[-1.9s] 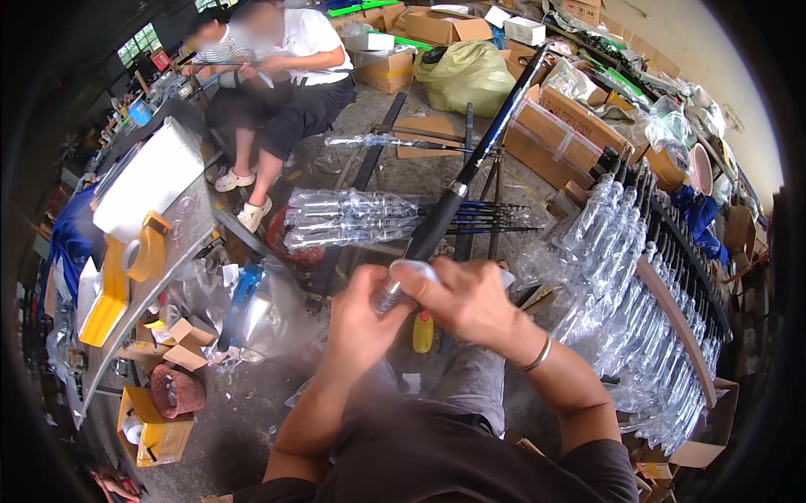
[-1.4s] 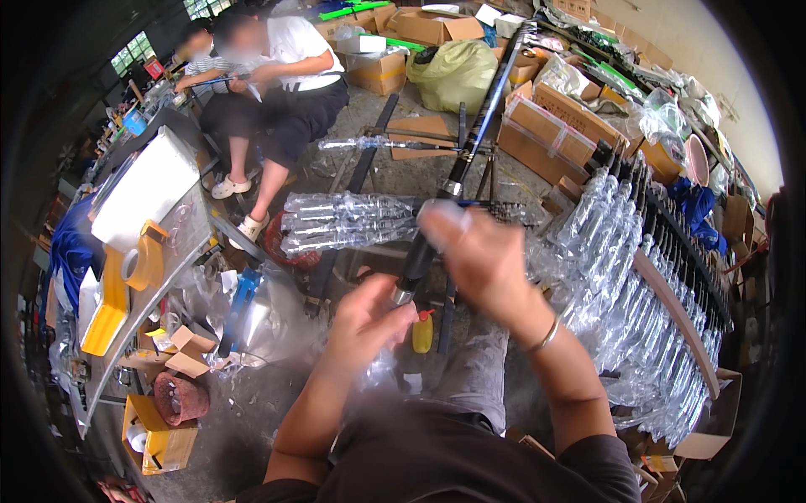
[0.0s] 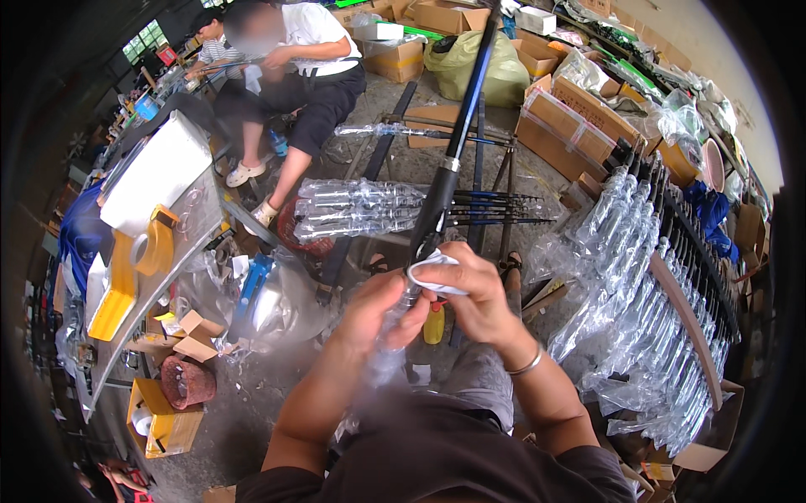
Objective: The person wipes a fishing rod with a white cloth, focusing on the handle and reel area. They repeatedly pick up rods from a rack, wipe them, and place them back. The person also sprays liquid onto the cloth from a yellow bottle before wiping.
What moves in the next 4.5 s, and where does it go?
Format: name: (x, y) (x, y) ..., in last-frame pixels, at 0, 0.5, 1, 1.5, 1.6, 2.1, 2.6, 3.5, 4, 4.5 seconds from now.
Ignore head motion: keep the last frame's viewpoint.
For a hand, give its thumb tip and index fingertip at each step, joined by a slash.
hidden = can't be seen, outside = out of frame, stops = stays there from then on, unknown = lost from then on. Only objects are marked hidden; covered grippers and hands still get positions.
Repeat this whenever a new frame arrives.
black and blue fishing rod with plastic-wrapped handle: (436, 207) (440, 218) (446, 217) (455, 211) (446, 212) (447, 210) (441, 209) (350, 175) (367, 179) (374, 176)
white cloth: (436, 274) (461, 208) (463, 215) (432, 256) (421, 278) (437, 264) (434, 269) (460, 336) (441, 332) (439, 327)
left hand: (396, 273)/(426, 294) (416, 283)/(424, 271) (414, 279)/(408, 260) (409, 276)/(399, 253) (412, 278)/(399, 257) (427, 293)/(419, 268) (418, 292)/(432, 276) (381, 208)/(370, 202) (396, 208)/(381, 206) (396, 213)/(385, 209)
right hand: (439, 291)/(420, 275) (462, 236)/(444, 197) (467, 249)/(449, 209) (441, 281)/(422, 243) (443, 287)/(421, 250) (448, 287)/(422, 253) (454, 278)/(427, 246) (455, 314)/(443, 311) (418, 326)/(429, 303) (422, 321)/(431, 302)

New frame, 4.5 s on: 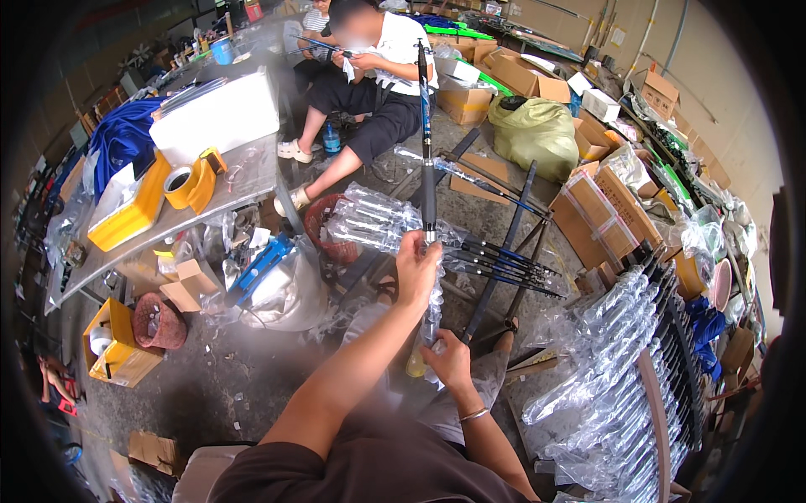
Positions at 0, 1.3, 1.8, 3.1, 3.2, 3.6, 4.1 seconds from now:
black and blue fishing rod with plastic-wrapped handle: (428, 204) (437, 206) (681, 289) (651, 338) stops
white cloth: (436, 360) (435, 365) (582, 417) (600, 420) (599, 420) (601, 416) (582, 431)
left hand: (438, 244)/(429, 237) (447, 248)/(439, 241) (473, 291)/(463, 230) (394, 339)/(401, 307) (395, 341)/(402, 311) (399, 349)/(407, 322) (399, 354)/(407, 328)
right hand: (423, 349)/(436, 335) (422, 356)/(435, 344) (571, 405)/(579, 395) (624, 370)/(619, 382) (623, 368)/(620, 380) (625, 366)/(619, 378) (597, 395)/(594, 386)

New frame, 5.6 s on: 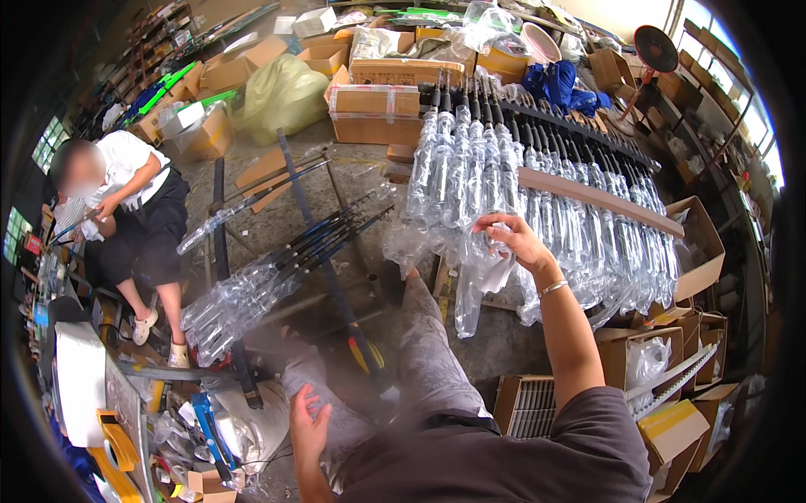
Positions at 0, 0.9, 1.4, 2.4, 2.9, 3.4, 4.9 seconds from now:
white cloth: (499, 258) (487, 249) (426, 347) (359, 324) (332, 337) (305, 354) (323, 347)
left hand: (328, 408)/(308, 386) (332, 410)/(312, 387) (347, 403)/(332, 378) (335, 355)/(331, 345) (304, 356)/(300, 345) (279, 344)/(276, 338) (292, 348)/(284, 332)
right hand: (489, 232)/(479, 226) (469, 222)/(457, 214) (421, 353)/(407, 325) (380, 301)/(362, 265) (377, 272)/(357, 268) (355, 356)/(338, 342) (343, 308)/(328, 317)

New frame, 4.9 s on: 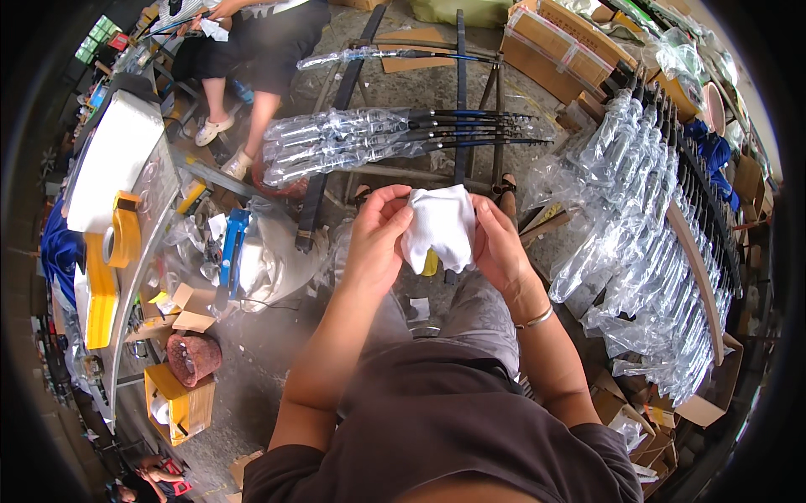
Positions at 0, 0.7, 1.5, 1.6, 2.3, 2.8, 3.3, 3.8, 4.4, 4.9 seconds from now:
white cloth: (438, 226) (428, 230) (448, 316) (468, 326) (474, 240) (465, 248) (453, 243) (450, 242) (456, 237) (448, 243)
left hand: (407, 209)/(406, 188) (400, 236)/(400, 226) (381, 227)/(367, 209) (380, 226)/(367, 209) (397, 226)/(384, 218) (422, 259)/(420, 260) (439, 273)/(439, 269) (438, 269)/(436, 268) (443, 243)/(440, 235) (389, 247)/(369, 235)
right hand: (483, 200)/(457, 199) (448, 232)/(439, 222) (459, 316)/(449, 313) (469, 325)/(461, 323) (473, 244)/(482, 240) (469, 250)/(472, 249) (455, 240)/(452, 240) (453, 239)/(450, 239) (457, 241)/(454, 238) (452, 235)/(450, 236)

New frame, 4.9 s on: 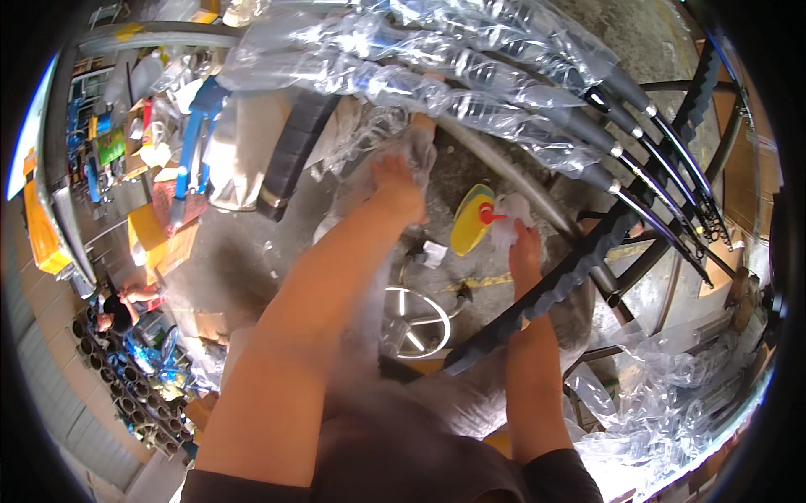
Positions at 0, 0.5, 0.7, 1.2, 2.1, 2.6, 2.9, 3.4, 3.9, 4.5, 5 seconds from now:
white cloth: (510, 219) (515, 216) (515, 218) (515, 215) (538, 237) (545, 269) (530, 289) (503, 285) (510, 307) (509, 306) (508, 292)
left hand: (427, 202)/(410, 162) (464, 255)/(468, 208) (472, 273)/(477, 239) (472, 264)/(476, 240) (462, 293)/(468, 264) (405, 343)/(422, 314) (379, 346)/(390, 318) (372, 313)/(381, 284) (565, 67)/(588, 41) (604, 67)/(598, 57) unknown
right hand: (521, 215)/(518, 208) (519, 220)/(517, 213) (520, 222)/(518, 217) (524, 216)/(521, 209) (558, 233)/(546, 231) (541, 264)/(531, 257) (515, 286)/(516, 273) (501, 283)/(499, 274) (486, 298)/(478, 298) (489, 301)/(486, 286) (501, 287)/(496, 285)

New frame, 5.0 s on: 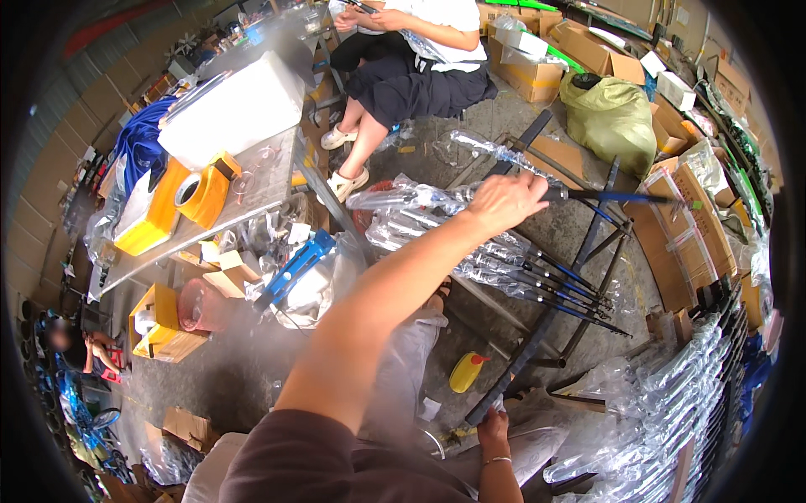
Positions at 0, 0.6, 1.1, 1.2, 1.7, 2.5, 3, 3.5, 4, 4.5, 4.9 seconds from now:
white cloth: (495, 407) (508, 401) (518, 407) (521, 402) (557, 385) (559, 370) (488, 390) (565, 368) (557, 373) (526, 392) (568, 369)
black and blue fishing rod with plastic-wrapped handle: (519, 194) (341, 309) (334, 303) (340, 297) (397, 316) (499, 356) (516, 336) (512, 357) (508, 367) (511, 361) (525, 357)
left hand: (543, 206)/(529, 188) (352, 339)/(356, 330) (353, 355)/(350, 335) (359, 355)/(358, 335) (385, 380)/(398, 358) (441, 399)/(442, 371) (437, 401)/(437, 368) (449, 427)/(461, 391) (424, 418)/(465, 426) (426, 405)/(465, 425) (462, 413)/(478, 401)
right hand: (490, 403)/(485, 405) (507, 394)/(506, 389) (519, 407)/(517, 405) (521, 406)/(522, 402) (581, 402)/(581, 317) (569, 396)/(563, 378) (493, 409)/(491, 394) (557, 378)/(569, 366) (550, 383)/(551, 377) (529, 403)/(523, 397) (560, 382)/(560, 375)

